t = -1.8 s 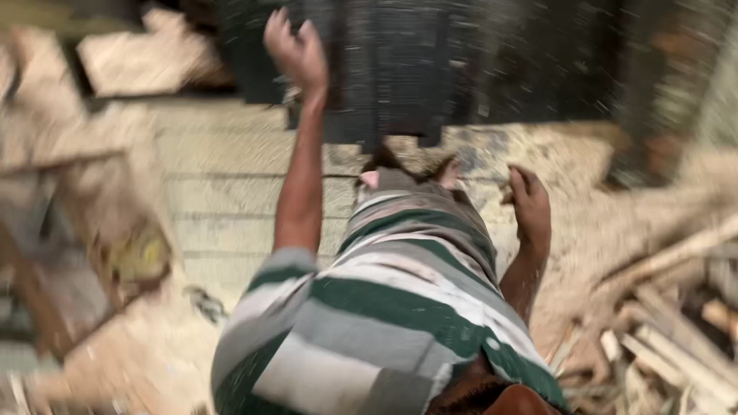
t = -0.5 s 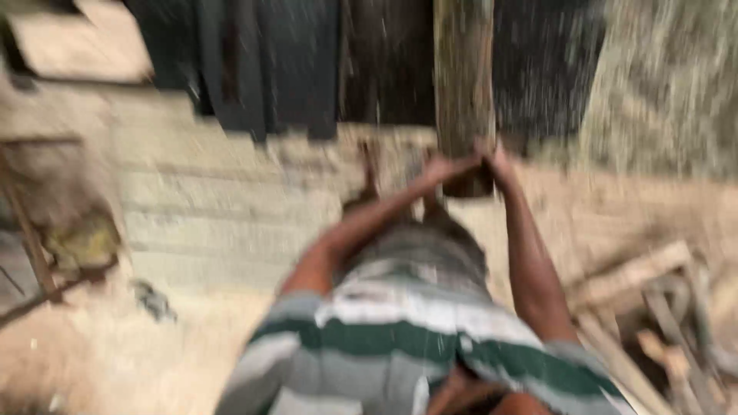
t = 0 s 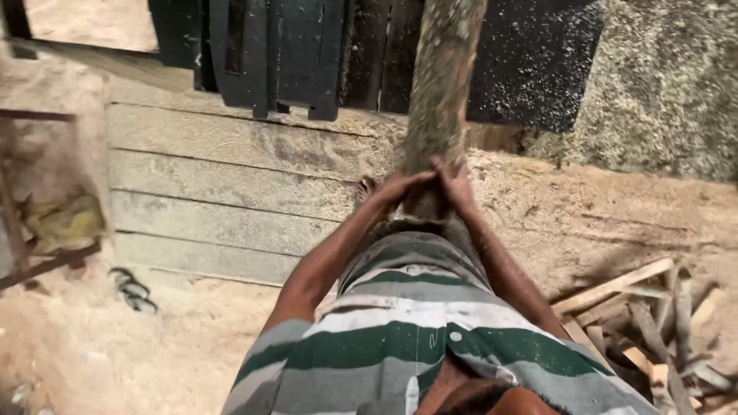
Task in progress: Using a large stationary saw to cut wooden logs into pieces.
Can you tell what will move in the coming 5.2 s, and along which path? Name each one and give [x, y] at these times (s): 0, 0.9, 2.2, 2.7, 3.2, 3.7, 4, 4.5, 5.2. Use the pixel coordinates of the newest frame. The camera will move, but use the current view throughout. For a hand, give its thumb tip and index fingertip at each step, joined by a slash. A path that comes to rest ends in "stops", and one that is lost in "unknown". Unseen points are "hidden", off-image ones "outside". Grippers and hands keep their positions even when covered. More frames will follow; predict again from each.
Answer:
bark-covered log with orange patches: [442, 98] [440, 145] [424, 111] [431, 60] [440, 24] outside outside outside hidden
left hand: [431, 177]/[423, 162] [424, 216]/[416, 182] [418, 177]/[414, 156] [431, 141]/[406, 107] [443, 62]/[407, 38] [457, 4]/[412, 2] outside [408, 83]/[406, 81] [336, 227]/[337, 226]
right hand: [435, 163]/[468, 156] [420, 188]/[466, 171] [412, 157]/[451, 139] [416, 99]/[448, 86] [431, 22]/[462, 13] outside outside outside [484, 48]/[530, 19]

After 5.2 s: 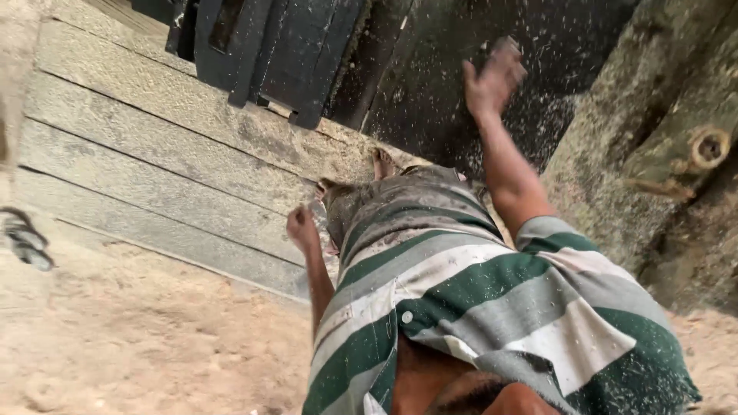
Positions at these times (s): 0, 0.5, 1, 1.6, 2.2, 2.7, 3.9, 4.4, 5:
bark-covered log with orange patches: hidden hidden [513, 187] [441, 250] [443, 184] [462, 115] [452, 93] hidden hidden
long narrow black plank: [330, 65] [330, 65] [330, 65] [330, 65] [330, 65] [330, 65] [330, 65] [330, 65] [379, 165]
left hand: [304, 210]/[305, 210] [391, 211]/[388, 206] [480, 232]/[445, 200] [419, 321]/[398, 268] [426, 251]/[398, 198] [461, 151]/[430, 104] [458, 82]/[458, 93] [409, 197]/[407, 194] [334, 210]/[350, 202]
right hand: [475, 60]/[516, 44] [548, 152]/[568, 150] [485, 185]/[545, 165] [426, 276]/[455, 252] [441, 203]/[465, 190] [479, 99]/[497, 92] [499, 60]/[510, 61] unknown

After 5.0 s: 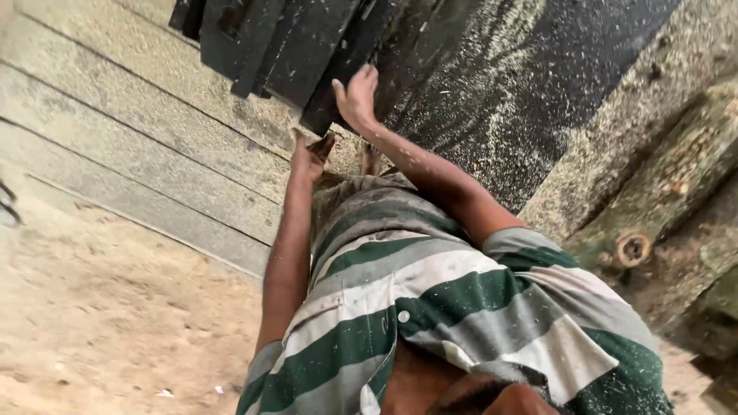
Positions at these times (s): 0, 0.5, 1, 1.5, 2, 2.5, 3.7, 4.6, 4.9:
bark-covered log with orange patches: hidden [463, 107] [427, 153] [410, 112] [405, 104] [407, 56] hidden hidden hidden
long narrow black plank: [348, 69] [333, 73] stops
left hand: [296, 127]/[315, 126] [316, 194]/[318, 197] [361, 217]/[371, 200] [345, 186]/[372, 167] [362, 120]/[394, 95] [364, 119]/[373, 100] unknown
right hand: [338, 76]/[368, 61] [436, 110]/[443, 101] [398, 150]/[462, 143] [379, 115]/[437, 111] [402, 58]/[450, 64] [402, 108]/[404, 112] [418, 163]/[426, 157] [422, 153]/[425, 162] [424, 157]/[427, 163]

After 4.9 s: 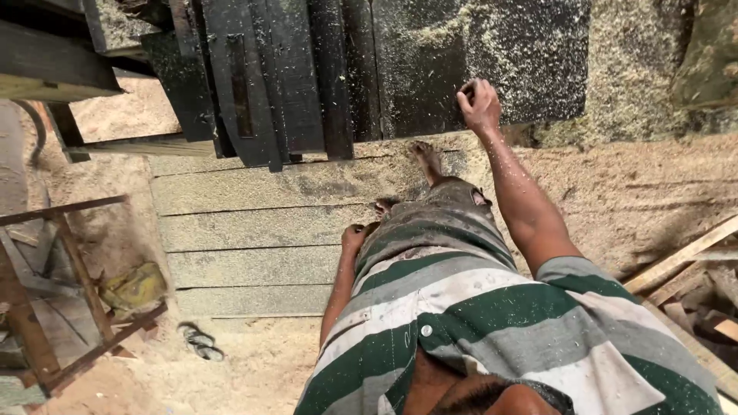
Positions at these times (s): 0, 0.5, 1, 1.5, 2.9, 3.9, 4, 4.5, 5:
bark-covered log with orange patches: hidden hidden hidden [443, 110] [345, 63] hidden hidden hidden hidden
mossy log with a hollow knot at its end: [708, 58] [708, 58] [708, 58] [708, 58] [708, 58] hidden hidden [669, 14] outside
left hand: [369, 223]/[362, 225] [361, 228]/[356, 229] [370, 224]/[362, 225] [433, 188]/[427, 184] [360, 66]/[361, 68] [348, 216]/[341, 218] [345, 206]/[345, 205] [368, 193]/[362, 192] [371, 157]/[360, 158]
right hand: [461, 90]/[468, 92] [542, 37]/[538, 34] unknown

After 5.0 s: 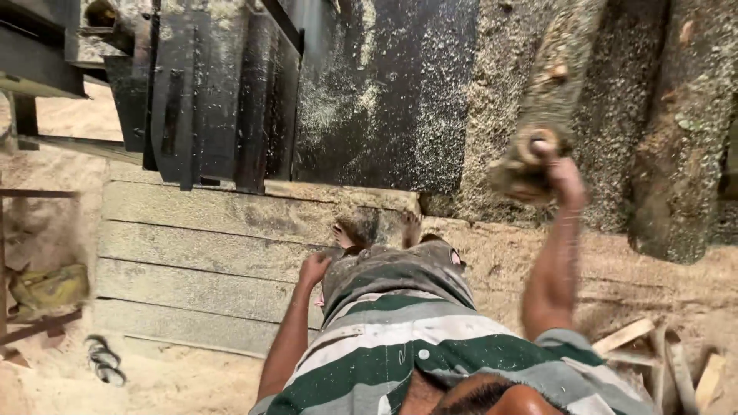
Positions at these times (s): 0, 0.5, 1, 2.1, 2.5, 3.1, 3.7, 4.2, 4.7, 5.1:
mossy log with a hollow knot at its end: [556, 92] [577, 7] [592, 16] [372, 175] [339, 187] [272, 195] [209, 198] [146, 190] [207, 184] [228, 185]
long narrow black plank: [254, 115] [254, 115] [254, 115] [254, 115] [254, 115] [254, 115] [285, 198] [233, 174] [256, 218] [256, 218]
left hand: [332, 256]/[324, 254] [527, 118]/[496, 108] [547, 121]/[496, 93] [366, 235]/[354, 225] [390, 226]/[368, 217] [292, 206]/[300, 213] [296, 261]/[303, 255] [242, 215]/[229, 216] [348, 221]/[358, 236] [331, 222]/[359, 227]
right hand: [555, 140]/[544, 144] [510, 122]/[521, 132] [510, 132]/[508, 126] [420, 238]/[423, 231] [404, 229]/[419, 226] [359, 240]/[405, 210] [360, 265]/[394, 232] [345, 251]/[383, 219] [360, 221]/[393, 214] [342, 223]/[382, 203]

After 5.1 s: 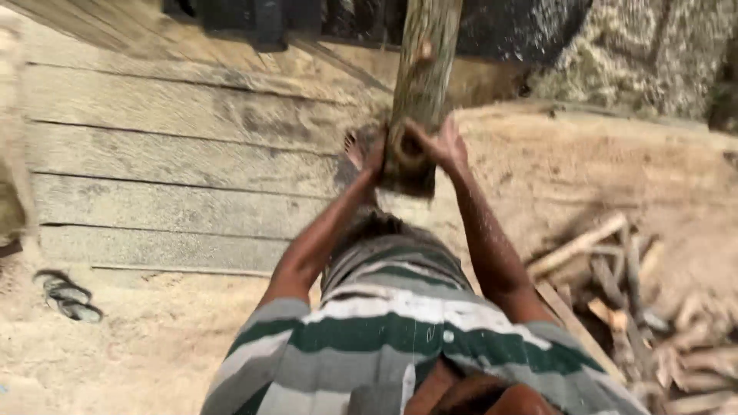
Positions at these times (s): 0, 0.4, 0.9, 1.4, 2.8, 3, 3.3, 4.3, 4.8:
mossy log with a hollow knot at its end: [423, 86] [401, 118] [403, 132] [427, 120] [420, 96] [439, 72] [442, 38] outside hidden
left hand: [384, 129]/[404, 136] [370, 190]/[378, 187] [381, 194]/[380, 189] [398, 191]/[388, 170] [397, 147]/[412, 150] [422, 130]/[415, 142] [436, 100]/[416, 122] outside [309, 161]/[318, 168]
right hand: [415, 134]/[456, 116] [395, 187]/[422, 165] [402, 190]/[431, 168] [425, 186]/[447, 161] [426, 150]/[438, 129] [433, 132]/[475, 103] [443, 89]/[478, 69] outside unknown

